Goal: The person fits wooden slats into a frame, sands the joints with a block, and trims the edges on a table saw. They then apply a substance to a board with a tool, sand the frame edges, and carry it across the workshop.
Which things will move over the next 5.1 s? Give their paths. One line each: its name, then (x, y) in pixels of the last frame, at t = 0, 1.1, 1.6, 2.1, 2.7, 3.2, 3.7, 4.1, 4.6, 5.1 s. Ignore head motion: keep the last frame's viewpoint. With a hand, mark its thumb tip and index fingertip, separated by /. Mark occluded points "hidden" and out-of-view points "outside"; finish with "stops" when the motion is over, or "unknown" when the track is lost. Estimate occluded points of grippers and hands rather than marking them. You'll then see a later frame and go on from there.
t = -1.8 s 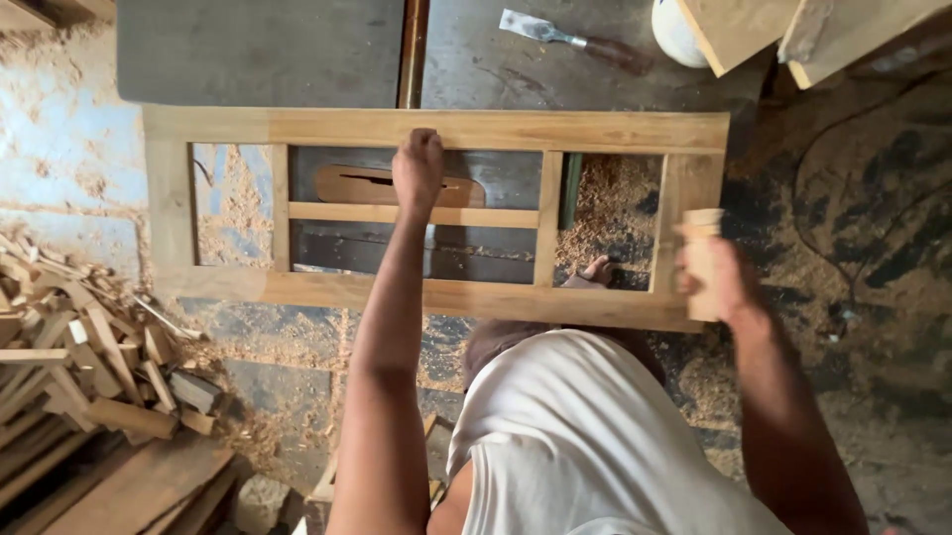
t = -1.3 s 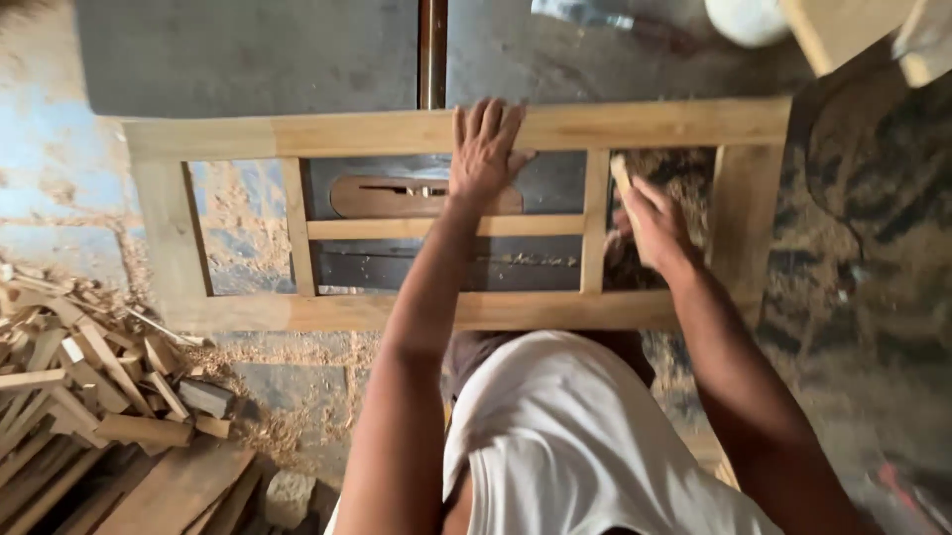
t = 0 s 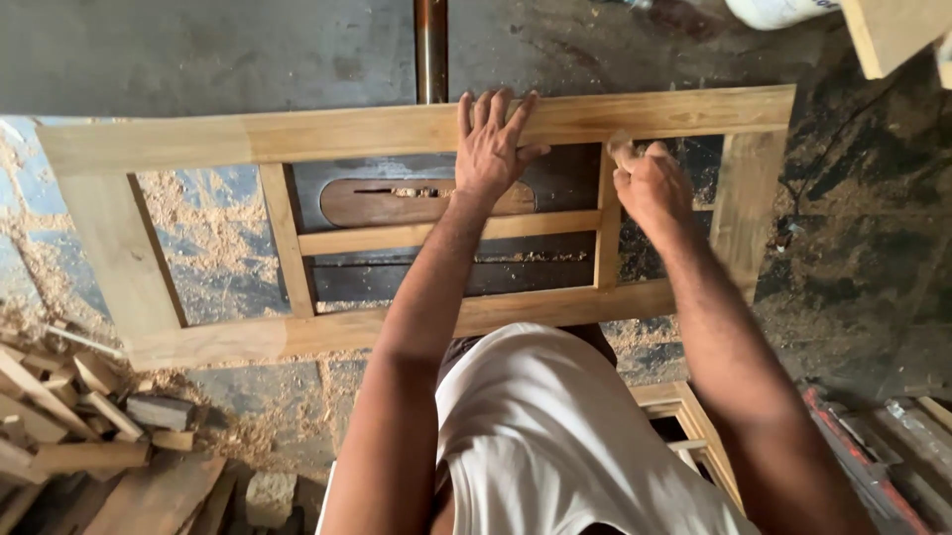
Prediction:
small flat wooden block: (623, 158) (682, 143) (680, 163) (676, 101) (638, 155) (618, 159) (618, 155) (637, 147) (633, 140) (648, 165)
left hand: (545, 154)/(531, 94) (545, 160)/(535, 100) (592, 170)/(607, 138) (557, 253)/(554, 230) (463, 288)/(457, 270) (432, 290)/(429, 270) (417, 304)/(414, 284) (419, 308)/(413, 291) (425, 314)/(421, 296) (423, 322)/(418, 303)
right hand: (620, 174)/(622, 151) (662, 151)/(635, 148) (671, 174)/(664, 147) (658, 126)/(623, 137) (626, 176)/(628, 143) (614, 173)/(614, 152) (613, 169)/(617, 154) (633, 159)/(622, 143) (622, 145)/(618, 134) (626, 163)/(621, 152)

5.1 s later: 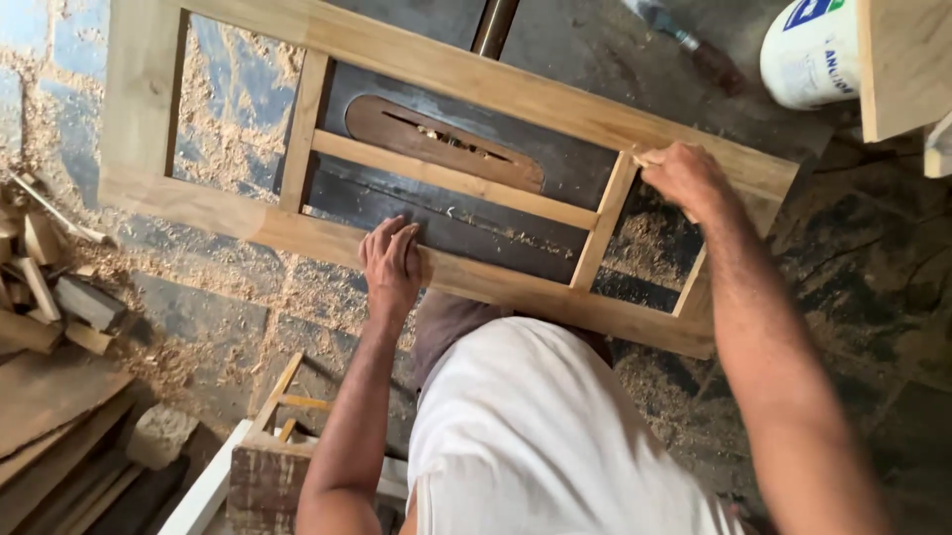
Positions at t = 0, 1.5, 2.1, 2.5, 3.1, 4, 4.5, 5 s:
small flat wooden block: (663, 181) (667, 282) (487, 258) (416, 261) (311, 205) (156, 84) (171, 112) (131, 94)
left hand: (411, 242)/(413, 223) (378, 282)/(377, 294) (219, 249)/(234, 251) (109, 192)/(83, 191) (107, 159)/(128, 167) (137, 160)/(147, 163) stops
right hand: (645, 173)/(643, 163) (653, 265)/(637, 251) (471, 238)/(461, 230) (399, 239)/(396, 233) (274, 181)/(279, 170) (145, 95)/(175, 95) (162, 107)/(177, 104) (130, 119)/(138, 86)

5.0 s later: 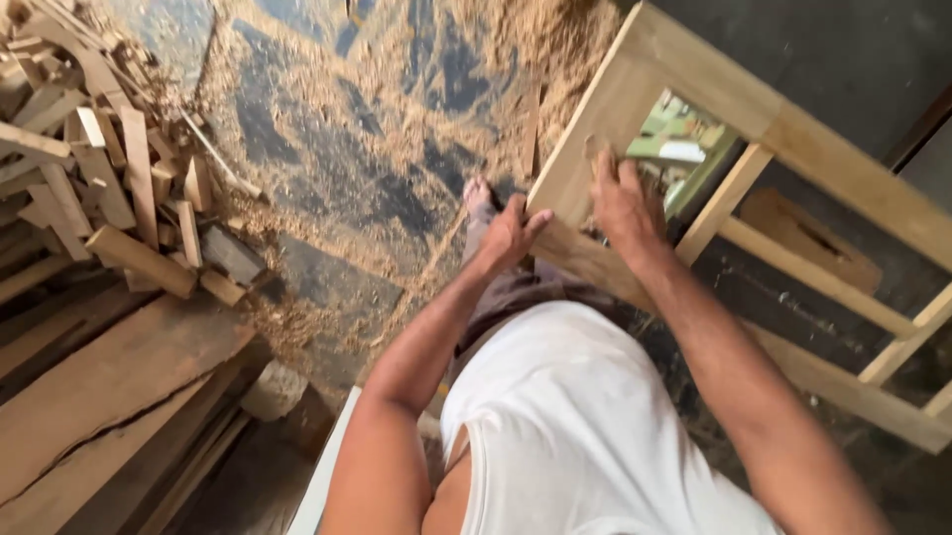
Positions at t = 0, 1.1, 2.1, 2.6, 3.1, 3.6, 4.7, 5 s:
small flat wooden block: (602, 163) (629, 152) (634, 182) (630, 257) (756, 291) (745, 312) (791, 417) (814, 445)
left hand: (547, 213)/(525, 207) (549, 211)/(527, 200) (540, 207)/(530, 212) (497, 206)/(499, 206) (489, 196)/(491, 188) (490, 202)/(495, 204) (747, 265)/(727, 271) (817, 319)/(793, 329)
right hand: (597, 188)/(606, 155) (622, 165)/(637, 160) (611, 161)/(626, 169) (614, 245)/(612, 217) (763, 272)/(765, 250) (751, 293)/(752, 271) (782, 433)/(781, 417) (817, 456)/(813, 437)

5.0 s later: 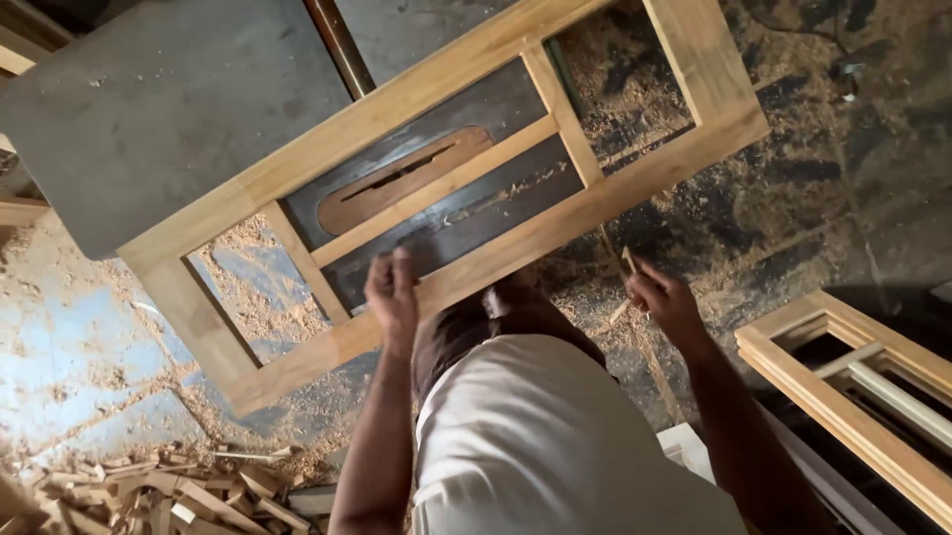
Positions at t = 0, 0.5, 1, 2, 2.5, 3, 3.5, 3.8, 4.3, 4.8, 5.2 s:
small flat wooden block: (632, 267) (703, 245) (864, 67) (779, 84) (766, 107) (757, 109) (654, 53) (564, 50) (534, 53) (515, 59) (531, 66)
left hand: (398, 251)/(405, 271) (485, 149)/(482, 151) (502, 145)/(489, 143) (531, 145)/(485, 146) (534, 140)/(486, 136) (524, 149)/(485, 141) (440, 141)/(443, 134) (411, 161)/(408, 161) (397, 151)/(371, 135) stops
right hand: (636, 278)/(633, 258) (706, 237)/(689, 232) (860, 54)/(850, 39) (777, 106)/(772, 85) (762, 134)/(753, 113) (771, 124)/(758, 118) (656, 40)/(653, 26) (556, 47)/(558, 54) (526, 56)/(529, 75) (509, 55)/(511, 52) (522, 63)/(528, 59)

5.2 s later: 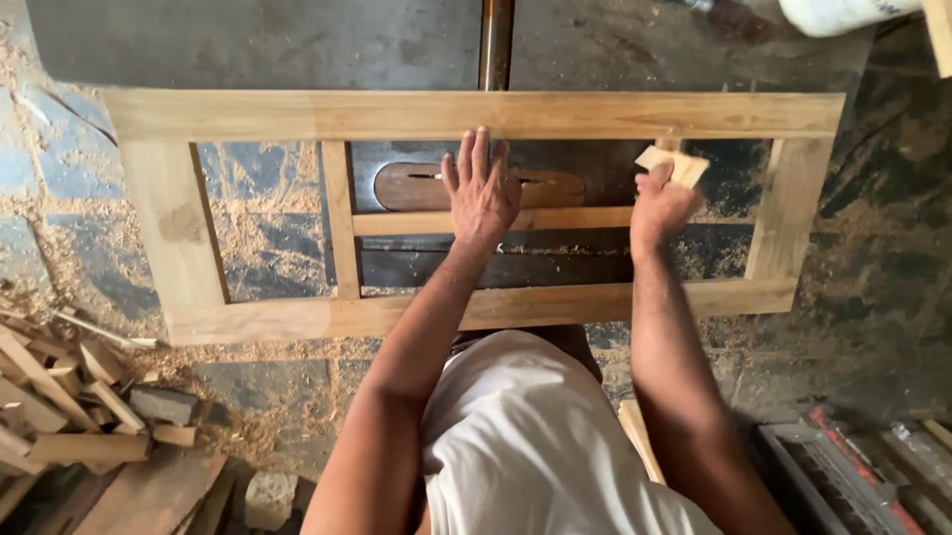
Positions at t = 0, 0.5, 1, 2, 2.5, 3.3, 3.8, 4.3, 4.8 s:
small flat wooden block: (671, 165) (712, 180) (811, 293) (748, 245) (677, 164) (694, 170) (713, 170) (704, 154) (699, 165)
left hand: (511, 176)/(498, 143) (514, 173)/(501, 145) (660, 142)/(678, 107) (616, 167)/(607, 156) (565, 171)/(557, 139) (564, 172)/(560, 137) (569, 174)/(563, 137) (571, 175)/(568, 136) (570, 179)/(570, 140)
right hand: (668, 159)/(670, 155) (705, 173)/(717, 157) (802, 282)/(802, 273) (746, 231)/(731, 240) (670, 180)/(681, 148) (675, 165)/(676, 150) (716, 180)/(713, 154) (702, 166)/(690, 148) (707, 172)/(693, 157)

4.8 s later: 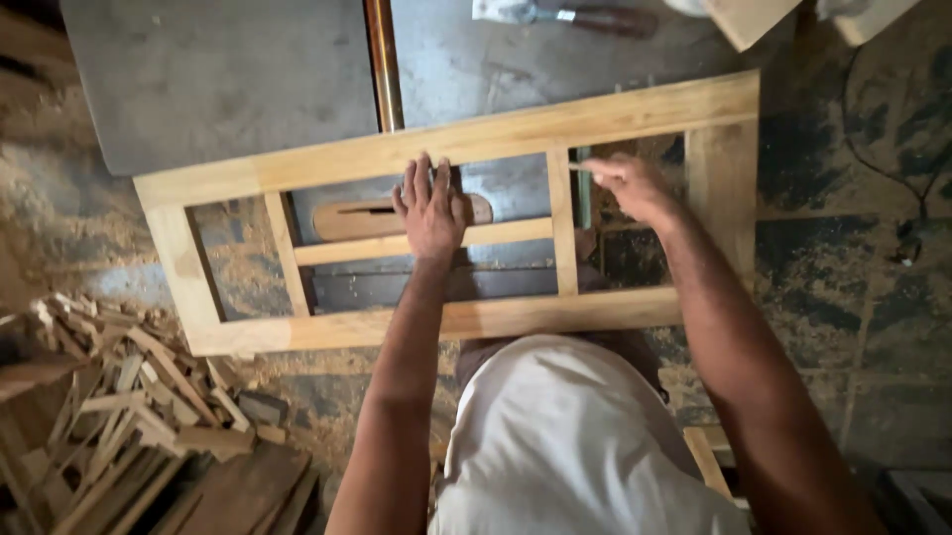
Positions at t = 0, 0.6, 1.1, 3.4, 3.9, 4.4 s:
wooden door frame: (437, 239) (437, 239) (437, 239) (467, 210) (480, 224) (415, 286)
small flat wooden block: (589, 168) (614, 216) (631, 256) hidden hidden hidden
left hand: (456, 196)/(445, 161) (458, 195)/(447, 161) (427, 213)/(416, 204) (307, 349)/(332, 332) (300, 355)/(319, 317) (296, 375)/(312, 335)
right hand: (595, 175)/(585, 161) (627, 230)/(613, 213) (650, 268)/(644, 244) unknown

